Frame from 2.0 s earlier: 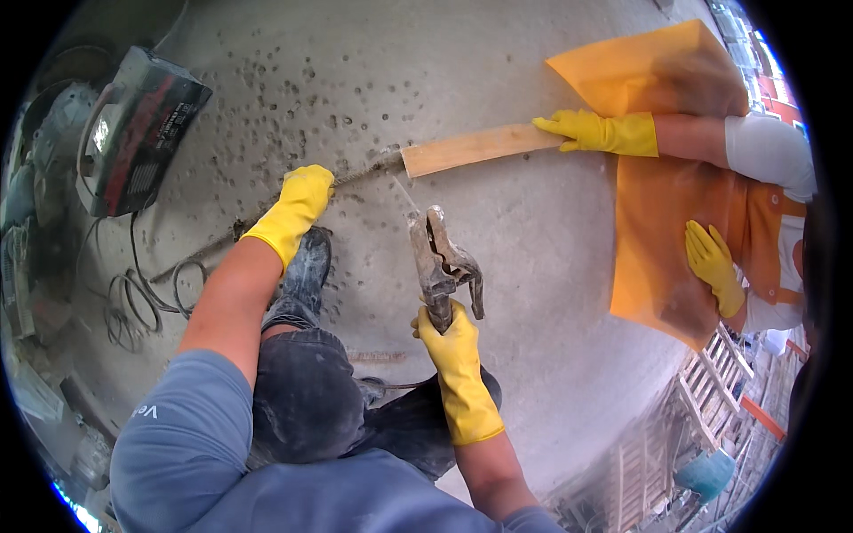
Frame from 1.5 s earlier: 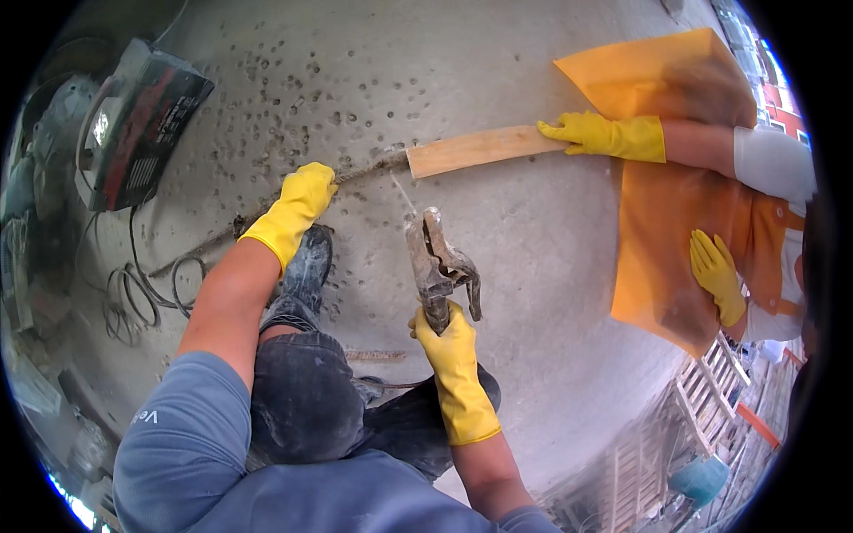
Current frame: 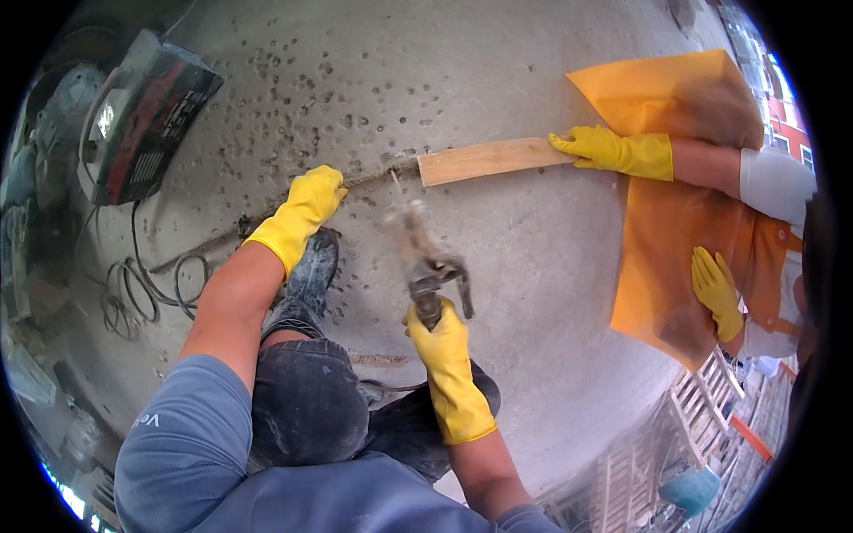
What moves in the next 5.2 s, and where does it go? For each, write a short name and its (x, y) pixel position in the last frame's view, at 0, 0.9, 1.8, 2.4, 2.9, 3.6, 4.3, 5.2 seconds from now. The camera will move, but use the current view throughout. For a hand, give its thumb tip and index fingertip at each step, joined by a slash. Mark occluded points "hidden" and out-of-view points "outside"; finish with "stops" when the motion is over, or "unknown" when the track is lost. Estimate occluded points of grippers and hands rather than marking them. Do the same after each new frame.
welding electrode holder: (425, 264) (443, 262) (425, 268) (431, 267) (468, 256) (472, 275) (472, 291) (501, 283)
long rusty metal rod: (350, 183) (354, 183) (354, 183) (353, 183) (348, 182) (347, 183) (345, 177) (385, 158)
left hand: (344, 191)/(334, 187) (344, 191)/(334, 187) (344, 191)/(335, 186) (345, 191)/(334, 187) (335, 190)/(330, 187) (338, 191)/(333, 182) (353, 190)/(337, 190) (382, 196)/(383, 160)
right hand: (414, 307)/(424, 297) (423, 307)/(432, 298) (414, 312)/(430, 299) (417, 311)/(432, 299) (435, 302)/(435, 294) (439, 315)/(443, 305) (443, 329)/(449, 320) (460, 322)/(463, 310)

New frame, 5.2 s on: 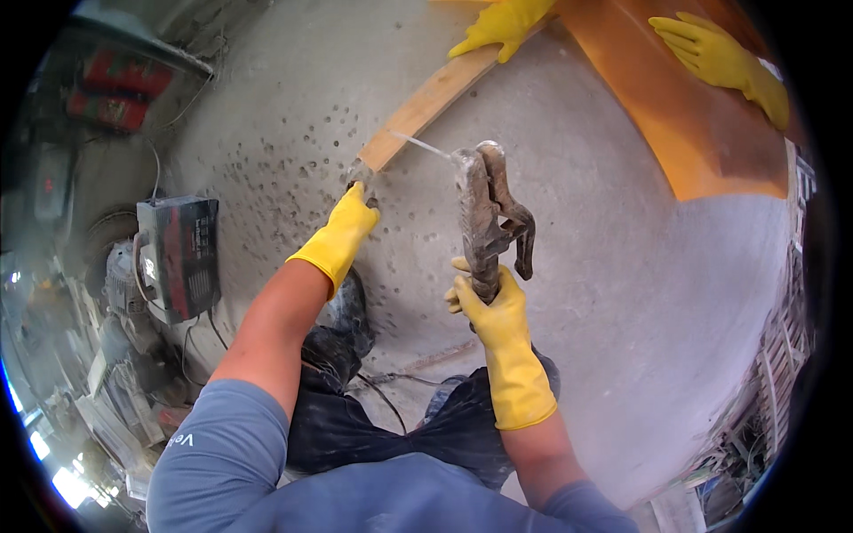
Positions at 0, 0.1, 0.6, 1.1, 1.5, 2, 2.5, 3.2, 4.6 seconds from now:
welding electrode holder: (484, 220) (485, 219) (485, 221) (495, 225) (488, 219) (480, 222) (474, 227) (473, 230) (471, 241)
long rusty metal rod: (357, 179) (359, 175) (337, 201) (339, 204) (338, 202) (342, 201) (344, 206) (344, 197) (348, 208)
left hand: (373, 209)/(360, 181) (374, 205)/(361, 174) (345, 180)/(346, 167) (335, 160)/(336, 156) (348, 173)/(350, 164) (364, 167)/(359, 159) (365, 179)/(365, 162) (348, 209)/(335, 198) (344, 227)/(335, 220)

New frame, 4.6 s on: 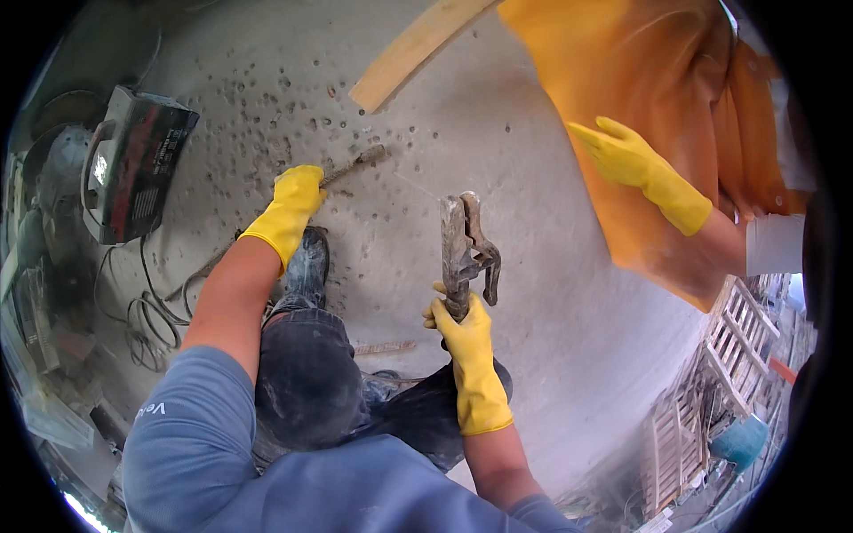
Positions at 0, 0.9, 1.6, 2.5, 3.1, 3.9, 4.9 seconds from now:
long rusty metal rod: (333, 175) (337, 169) (340, 170) (346, 169) (226, 252) hidden hidden
left hand: (322, 192)/(315, 182) (322, 183)/(319, 176) (323, 181)/(324, 177) (332, 177)/(330, 170) (383, 156)/(376, 147) (366, 162)/(356, 148) (377, 156)/(362, 152)

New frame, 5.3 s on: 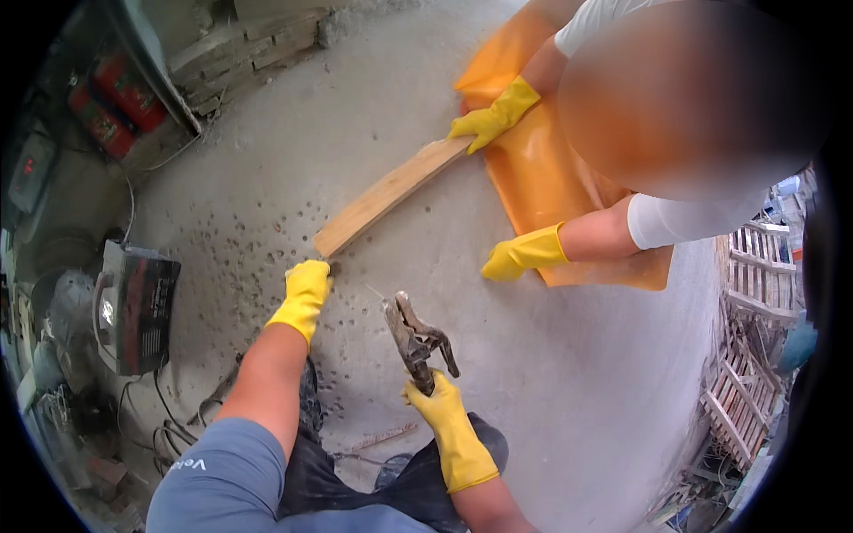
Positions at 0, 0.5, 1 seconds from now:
long rusty metal rod: (229, 376) (219, 387) (333, 260)

